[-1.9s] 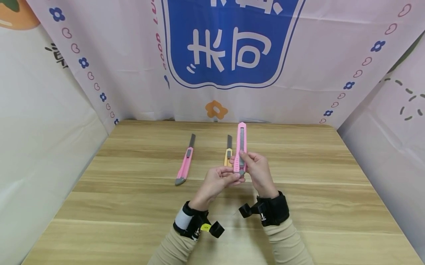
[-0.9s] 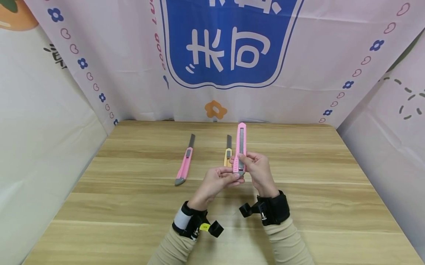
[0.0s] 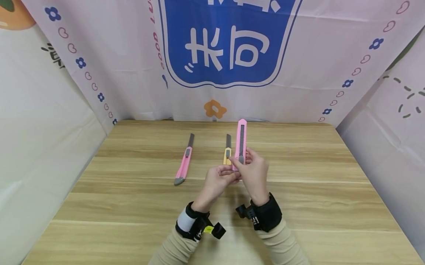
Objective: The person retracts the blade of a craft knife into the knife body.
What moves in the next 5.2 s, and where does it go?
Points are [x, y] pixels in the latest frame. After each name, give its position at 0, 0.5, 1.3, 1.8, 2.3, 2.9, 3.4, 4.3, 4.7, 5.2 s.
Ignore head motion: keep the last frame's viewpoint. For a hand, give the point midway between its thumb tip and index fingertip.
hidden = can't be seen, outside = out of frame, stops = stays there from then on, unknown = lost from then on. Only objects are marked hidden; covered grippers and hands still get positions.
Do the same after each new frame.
pink craft knife with retracted blade: [241, 147] [245, 150] [261, 159] [261, 167] stops
left hand: [233, 172] [235, 175] [232, 173] [231, 172] [231, 173] [231, 172] [223, 166] [221, 173] [223, 176] [223, 177]
right hand: [230, 152] [235, 156] [254, 166] [254, 174] [254, 175] [254, 175] [254, 175] [258, 162] stops

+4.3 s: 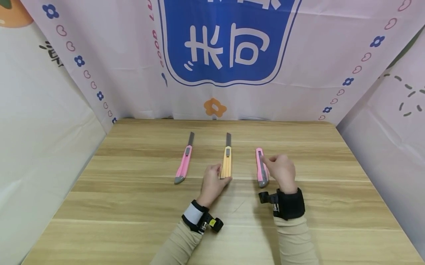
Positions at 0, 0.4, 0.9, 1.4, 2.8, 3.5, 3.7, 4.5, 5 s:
yellow craft knife: [227, 161] [228, 162] [227, 162] [228, 163] [228, 157] [245, 158] [251, 162] [249, 165] [250, 165]
left hand: [221, 172] [223, 175] [223, 176] [223, 176] [219, 171] [232, 176] [235, 179] stops
right hand: [258, 161] [257, 160] [256, 160] [256, 161] [253, 162] [246, 149] stops

